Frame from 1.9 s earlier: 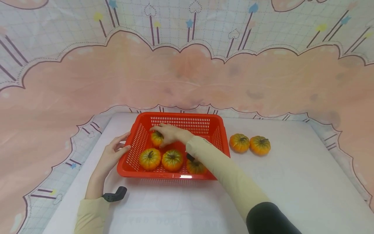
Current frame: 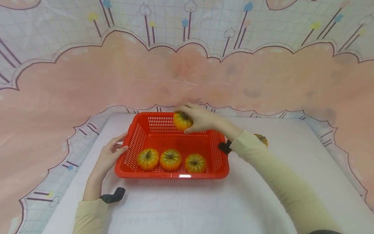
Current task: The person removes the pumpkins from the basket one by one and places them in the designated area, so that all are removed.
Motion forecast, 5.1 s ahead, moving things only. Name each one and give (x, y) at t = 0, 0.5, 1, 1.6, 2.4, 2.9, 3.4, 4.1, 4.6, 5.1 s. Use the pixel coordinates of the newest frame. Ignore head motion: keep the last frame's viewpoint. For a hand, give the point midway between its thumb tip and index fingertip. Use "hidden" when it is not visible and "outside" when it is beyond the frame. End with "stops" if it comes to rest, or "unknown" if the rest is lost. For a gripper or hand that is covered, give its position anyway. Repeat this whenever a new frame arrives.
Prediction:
small orange pumpkin: (183, 121) (199, 121) (216, 121) (235, 124) (253, 128) (265, 128) (276, 131) (279, 138) (278, 142) (277, 144)
right hand: (175, 122) (190, 123) (207, 122) (226, 125) (244, 130) (256, 129) (268, 131) (271, 138) (270, 142) (268, 143)

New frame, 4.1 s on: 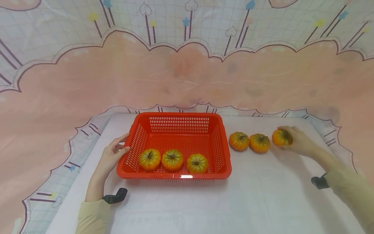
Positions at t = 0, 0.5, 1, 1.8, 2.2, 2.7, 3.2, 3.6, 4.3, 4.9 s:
small orange pumpkin: (282, 138) (281, 142) (279, 144) stops
right hand: (274, 138) (272, 141) (270, 143) (274, 141) (275, 135) (267, 131) (251, 127) (238, 126) (222, 130) (208, 140)

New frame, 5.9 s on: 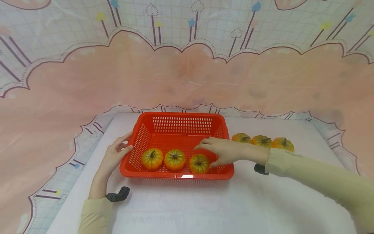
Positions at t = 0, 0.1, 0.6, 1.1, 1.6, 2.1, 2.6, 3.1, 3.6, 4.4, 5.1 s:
small orange pumpkin: (199, 164) (199, 164) (199, 164) (199, 164) (199, 165) (199, 164) (199, 156) (202, 150) (208, 148) (222, 146) (237, 147)
right hand: (198, 159) (197, 161) (195, 165) (192, 167) (192, 168) (192, 166) (192, 157) (194, 151) (200, 149) (214, 146) (229, 146)

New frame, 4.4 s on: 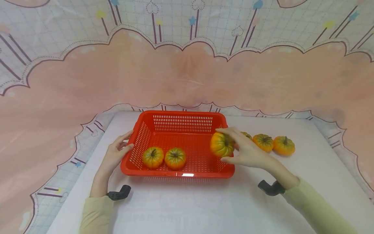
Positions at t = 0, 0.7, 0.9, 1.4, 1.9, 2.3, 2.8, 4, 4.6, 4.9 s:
small orange pumpkin: (222, 145) (237, 146) (240, 147) (247, 152) (251, 156) (252, 158) (251, 159) (247, 159) stops
right hand: (215, 145) (230, 145) (232, 146) (240, 150) (243, 154) (243, 156) (243, 157) (243, 157) (249, 148) (245, 141)

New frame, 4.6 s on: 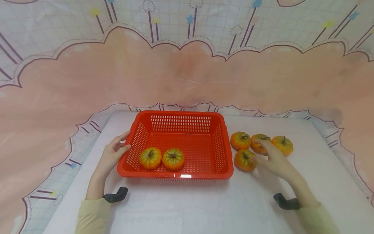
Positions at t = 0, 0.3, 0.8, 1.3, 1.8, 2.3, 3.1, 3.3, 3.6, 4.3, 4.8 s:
right hand: (248, 149) (244, 141) (227, 133) (208, 131) (191, 140) (180, 150) (168, 156) (167, 158) (166, 161) (165, 163) (167, 160)

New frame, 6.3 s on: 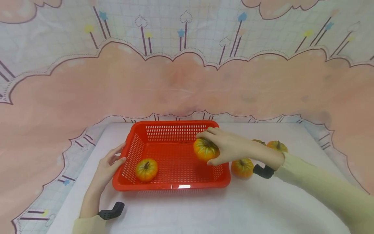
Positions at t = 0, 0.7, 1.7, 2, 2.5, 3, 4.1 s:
small orange pumpkin: (206, 150) (227, 149) (253, 155) (260, 157) (268, 161) (268, 162) (266, 167)
right hand: (198, 151) (218, 149) (243, 154) (250, 157) (258, 160) (259, 161) (258, 165)

